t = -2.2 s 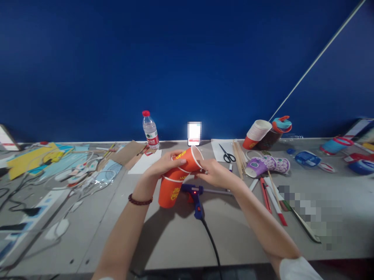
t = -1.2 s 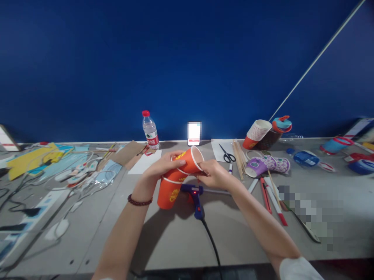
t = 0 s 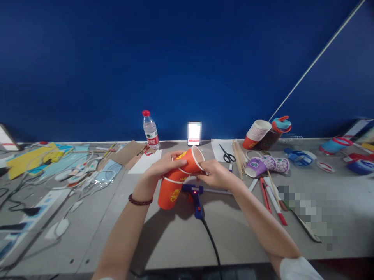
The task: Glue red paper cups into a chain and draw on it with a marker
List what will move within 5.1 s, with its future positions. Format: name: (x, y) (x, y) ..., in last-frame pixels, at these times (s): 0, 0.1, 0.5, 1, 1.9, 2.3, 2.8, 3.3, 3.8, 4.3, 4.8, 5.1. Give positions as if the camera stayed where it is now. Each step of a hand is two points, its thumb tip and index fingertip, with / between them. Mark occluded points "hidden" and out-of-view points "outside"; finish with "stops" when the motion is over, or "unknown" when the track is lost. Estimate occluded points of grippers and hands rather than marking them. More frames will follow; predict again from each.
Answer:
chain of nested red paper cups: (176, 176) (176, 176) (175, 176) (176, 176) (175, 177) (175, 176) (176, 176) (175, 176) (175, 177) (174, 177) (181, 164) (184, 154)
left hand: (188, 162)/(193, 158) (188, 162)/(193, 158) (187, 162)/(192, 158) (186, 163)/(192, 157) (185, 162)/(193, 159) (185, 161)/(192, 158) (187, 163)/(194, 159) (185, 162)/(193, 158) (185, 161)/(193, 158) (185, 160)/(194, 160) (177, 143)/(184, 144) (175, 140)/(176, 138)
right hand: (195, 175)/(196, 177) (195, 175)/(198, 178) (192, 174)/(198, 179) (193, 176)/(196, 177) (196, 175)/(197, 179) (192, 177)/(192, 174) (193, 176)/(193, 178) (192, 175)/(191, 177) (192, 174)/(191, 173) (193, 173)/(192, 175) (197, 161)/(197, 142) (193, 161)/(196, 142)

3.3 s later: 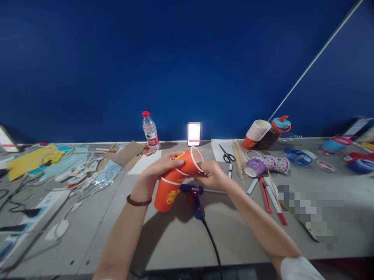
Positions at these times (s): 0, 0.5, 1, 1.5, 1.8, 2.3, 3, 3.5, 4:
chain of nested red paper cups: (174, 177) (175, 177) (174, 177) (181, 164) (183, 154) (186, 153) (181, 153) (183, 152) (187, 148)
left hand: (185, 162)/(192, 158) (184, 161)/(192, 158) (184, 160)/(193, 160) (176, 143)/(183, 144) (174, 140)/(176, 138) (180, 146)/(186, 141) (179, 146)/(183, 141) (180, 144)/(184, 142) (194, 162)/(186, 143)
right hand: (191, 175)/(191, 177) (192, 174)/(191, 173) (193, 173)/(192, 175) (196, 162)/(197, 142) (192, 161)/(196, 142) (191, 170)/(194, 145) (189, 168)/(191, 148) (188, 173)/(189, 149) (195, 166)/(197, 141)

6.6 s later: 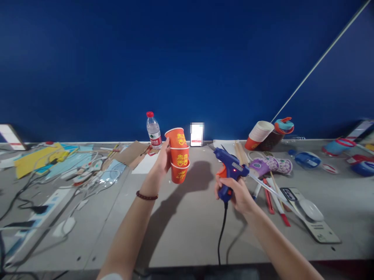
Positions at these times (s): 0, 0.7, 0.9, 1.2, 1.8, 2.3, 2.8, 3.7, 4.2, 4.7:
chain of nested red paper cups: (179, 156) (179, 154) (179, 154) (178, 149) (183, 150) (189, 153) (188, 154) (187, 153) stops
blue hot glue gun: (231, 169) (225, 155) (222, 157) (226, 158) (221, 162) (221, 165) stops
left hand: (168, 137)/(184, 146) (179, 143)/(182, 144) (182, 146)/(181, 142) (186, 152)/(177, 138) (189, 160)/(180, 139) (195, 166)/(188, 143) (193, 165)/(186, 144) (193, 164)/(186, 142) (193, 164)/(185, 142) (192, 160)/(185, 142)
right hand: (219, 178)/(219, 178) (214, 165)/(212, 160) (214, 169)/(211, 165) (215, 166)/(216, 168) (215, 171)/(216, 172) (219, 175)/(219, 173) (219, 176)/(220, 175) (219, 176)/(221, 177) (220, 176)/(224, 179) (219, 178)/(224, 181)

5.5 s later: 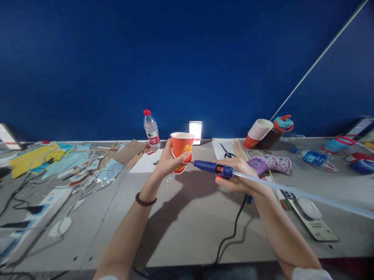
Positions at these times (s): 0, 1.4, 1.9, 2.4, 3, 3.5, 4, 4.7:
chain of nested red paper cups: (182, 152) (166, 149) (162, 148) (165, 151) (177, 166) (186, 177) (161, 158) (151, 153)
blue hot glue gun: (217, 169) (202, 166) hidden hidden (195, 189) (195, 189) (189, 182) (189, 182)
left hand: (189, 154)/(183, 142) (157, 143)/(170, 133) (140, 131)/(161, 126) (147, 132)/(167, 126) (169, 144)/(187, 147) (185, 151)/(198, 164) (149, 133)/(173, 134) (133, 128)/(157, 128)
right hand: (220, 177)/(214, 175) (198, 160)/(202, 175) unknown

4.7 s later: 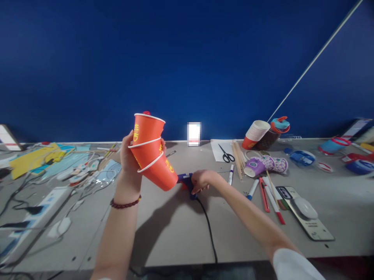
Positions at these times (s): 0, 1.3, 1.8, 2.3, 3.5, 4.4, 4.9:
chain of nested red paper cups: (150, 154) (205, 166) (226, 179) (187, 170) (194, 161) (193, 161) (198, 152)
blue hot glue gun: (188, 183) hidden (102, 216) (106, 210) stops
left hand: (133, 130)/(156, 130) (200, 130)/(221, 147) (223, 142)/(245, 159) (184, 146)/(201, 157) (187, 141)/(195, 156) (187, 142)/(193, 156) (188, 148)/(192, 144)

